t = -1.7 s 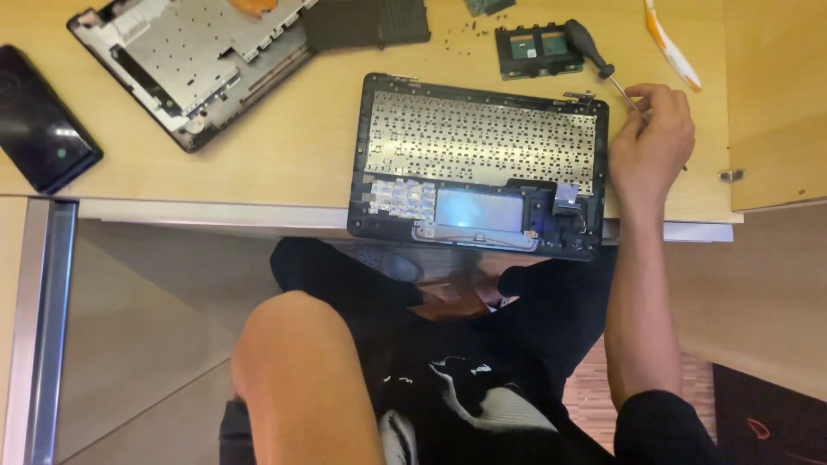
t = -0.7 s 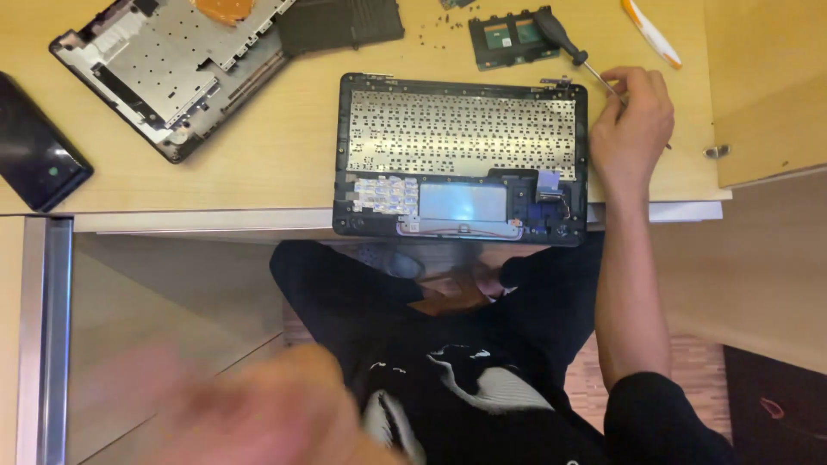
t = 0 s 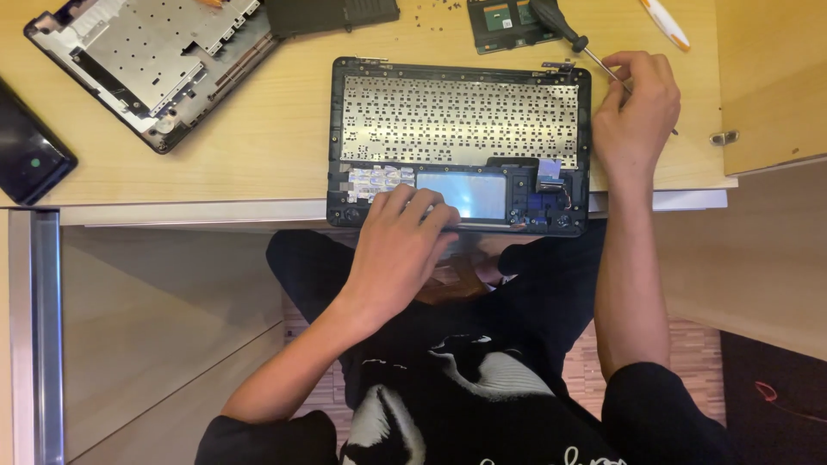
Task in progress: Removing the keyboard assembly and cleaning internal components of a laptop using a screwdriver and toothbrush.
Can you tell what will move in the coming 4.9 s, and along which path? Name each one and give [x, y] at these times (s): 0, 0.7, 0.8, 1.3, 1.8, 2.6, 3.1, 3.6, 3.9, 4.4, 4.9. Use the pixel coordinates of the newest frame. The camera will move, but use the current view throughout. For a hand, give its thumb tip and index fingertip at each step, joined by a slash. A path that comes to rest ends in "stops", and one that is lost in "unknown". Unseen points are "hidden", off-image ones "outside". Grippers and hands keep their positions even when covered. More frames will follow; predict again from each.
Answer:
silver metal bracket: [465, 226] [468, 206] [467, 197] [436, 152] [465, 67] [459, 58] [447, 56] stops
black-handled screwdriver: [597, 61] [600, 63] [599, 64] [597, 61] [600, 58] [606, 50] [601, 56] [612, 57] [639, 31] [671, 55] [625, 61]
left hand: [449, 231]/[449, 220] [458, 195]/[455, 204] [453, 187]/[454, 196] [432, 145]/[440, 156] [436, 53]/[447, 68] [449, 49]/[452, 54] [416, 84]/[422, 58] [416, 89]/[422, 72] [414, 80]/[422, 68] [412, 80]/[421, 68] [405, 73]/[417, 65]
right hand: [623, 89]/[605, 65] [623, 88]/[607, 65] [624, 90]/[606, 65] [623, 89]/[604, 67] [625, 85]/[609, 63] [629, 81]/[614, 60] [624, 80]/[611, 63] [629, 75]/[617, 65] [652, 59]/[638, 50] [667, 71]/[649, 73] [633, 70]/[618, 64]

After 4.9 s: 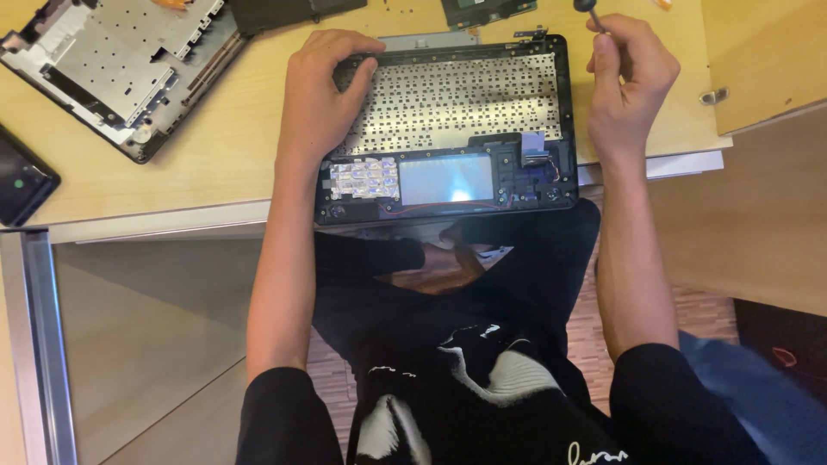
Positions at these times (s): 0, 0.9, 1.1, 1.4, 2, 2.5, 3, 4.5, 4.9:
black-handled screwdriver: [597, 23] [563, 25] [565, 30] [563, 29] [563, 29] [587, 20] outside outside outside
orange and white toothbrush: [662, 4] [662, 4] [662, 4] [662, 4] [662, 4] [662, 4] [662, 4] [608, 103] [605, 152]
left hand: [372, 59]/[384, 49] [351, 50]/[362, 40] [341, 48]/[357, 38] [341, 42]/[351, 30] [325, 53]/[331, 32] [340, 56]/[341, 42] [337, 54]/[343, 49] [481, 129]/[497, 97] [487, 124]/[501, 96]
right hand: [606, 32]/[591, 28] [594, 50]/[580, 36] [595, 55]/[583, 37] [591, 55]/[581, 41] [592, 52]/[582, 41] [615, 57]/[601, 36] [651, 21]/[642, 10] [611, 128]/[608, 105] [602, 184]/[600, 155]

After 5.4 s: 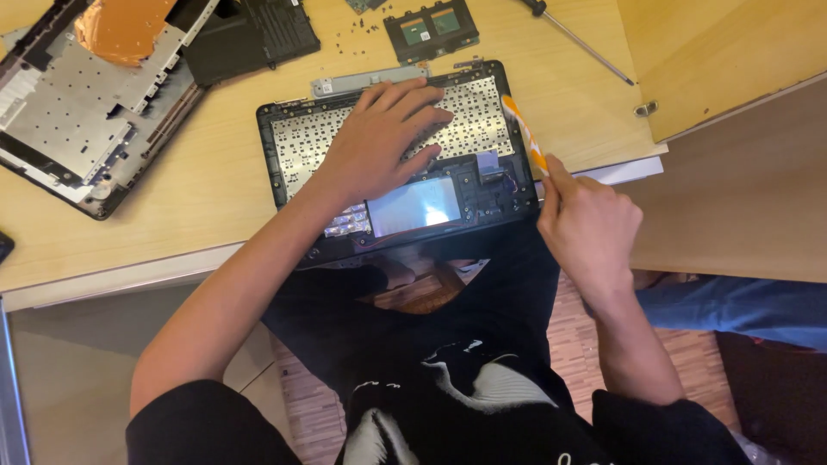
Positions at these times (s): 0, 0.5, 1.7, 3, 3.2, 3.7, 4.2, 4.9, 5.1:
orange and white toothbrush: [539, 158] [548, 207] [561, 194] [544, 177] [545, 176] [554, 167] [566, 158] stops
right hand: [552, 190]/[548, 169] [562, 233]/[554, 210] [589, 201]/[572, 187] [568, 177]/[550, 171] [569, 176]/[551, 169] [574, 171]/[557, 166] [582, 164]/[567, 157] [582, 171]/[566, 167] [585, 173]/[566, 166]

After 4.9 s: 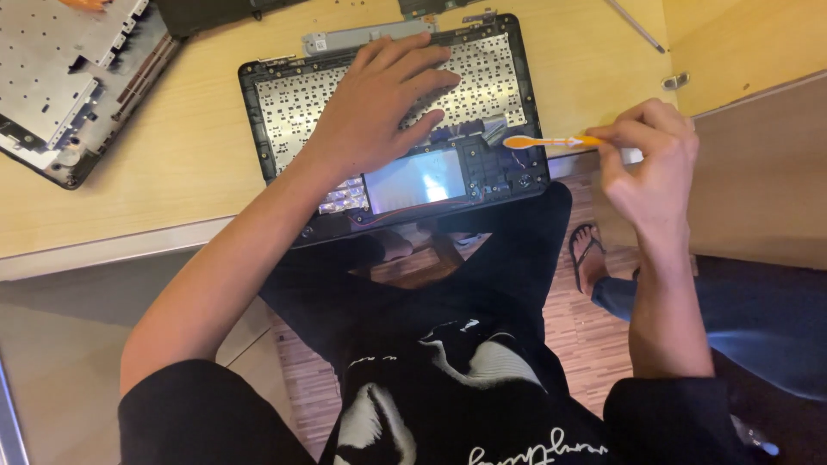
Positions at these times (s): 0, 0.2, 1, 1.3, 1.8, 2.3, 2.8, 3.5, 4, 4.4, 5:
orange and white toothbrush: [580, 141] [585, 138] [569, 145] [549, 158] [538, 142] [555, 145] [575, 141] [557, 142] [584, 126] [588, 136] [549, 89]
right hand: [601, 148]/[584, 143] [605, 150]/[585, 142] [598, 148]/[578, 145] [588, 146]/[570, 143] [573, 136]/[554, 134] [591, 141]/[567, 137] [600, 145]/[577, 139] [586, 143]/[564, 136] [609, 137]/[589, 125] [631, 146]/[607, 127] [569, 129]/[556, 94]

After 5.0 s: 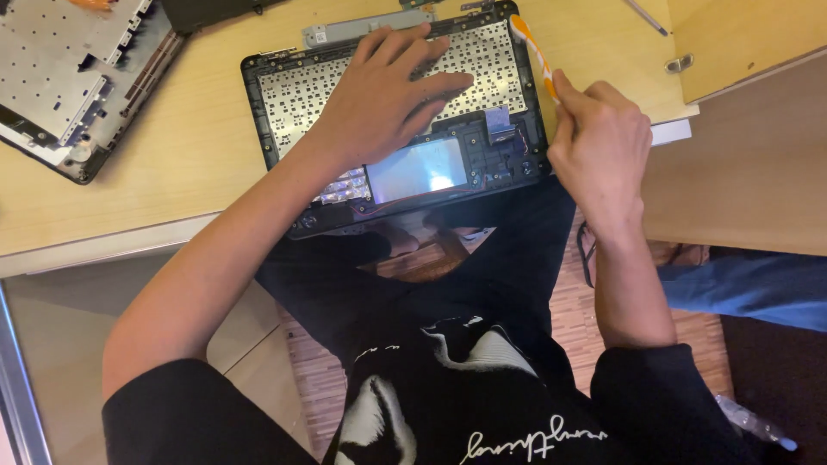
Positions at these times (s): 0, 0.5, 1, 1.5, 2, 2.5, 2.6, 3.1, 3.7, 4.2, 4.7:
orange and white toothbrush: [547, 74] [533, 60] [541, 79] [549, 77] [549, 61] [555, 60] [554, 61] [547, 57] [534, 42] [547, 7] outside
right hand: [568, 114]/[555, 79] [556, 99]/[543, 67] [563, 110]/[547, 83] [570, 108]/[559, 75] [571, 89]/[561, 64] [576, 87]/[568, 60] [576, 86]/[569, 59] [568, 90]/[558, 63] [554, 76]/[543, 46] [589, 9]/outside outside

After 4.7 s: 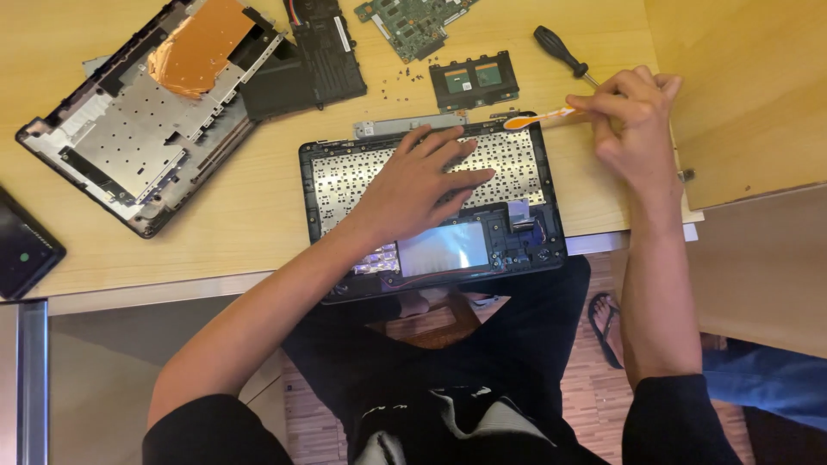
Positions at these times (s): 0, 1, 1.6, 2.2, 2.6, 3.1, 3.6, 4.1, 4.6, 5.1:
orange and white toothbrush: [566, 112] [460, 116] [446, 100] [405, 121] [385, 130] [393, 128] [383, 140] [358, 168] [350, 164] [353, 181]
left hand: [472, 190]/[491, 178] [462, 293]/[428, 207] [443, 262]/[429, 216] [443, 255]/[436, 197] [430, 236]/[436, 199] [423, 231]/[437, 198] [414, 236]/[421, 224] [375, 294]/[253, 237] stops
right hand: [577, 105]/[558, 102] [503, 98]/[456, 107] [458, 92]/[437, 93] [425, 119]/[402, 113] [421, 118]/[381, 121] [421, 119]/[390, 120] [408, 137]/[392, 134] [388, 151]/[364, 157] [381, 150]/[351, 162] [384, 164]/[353, 173]

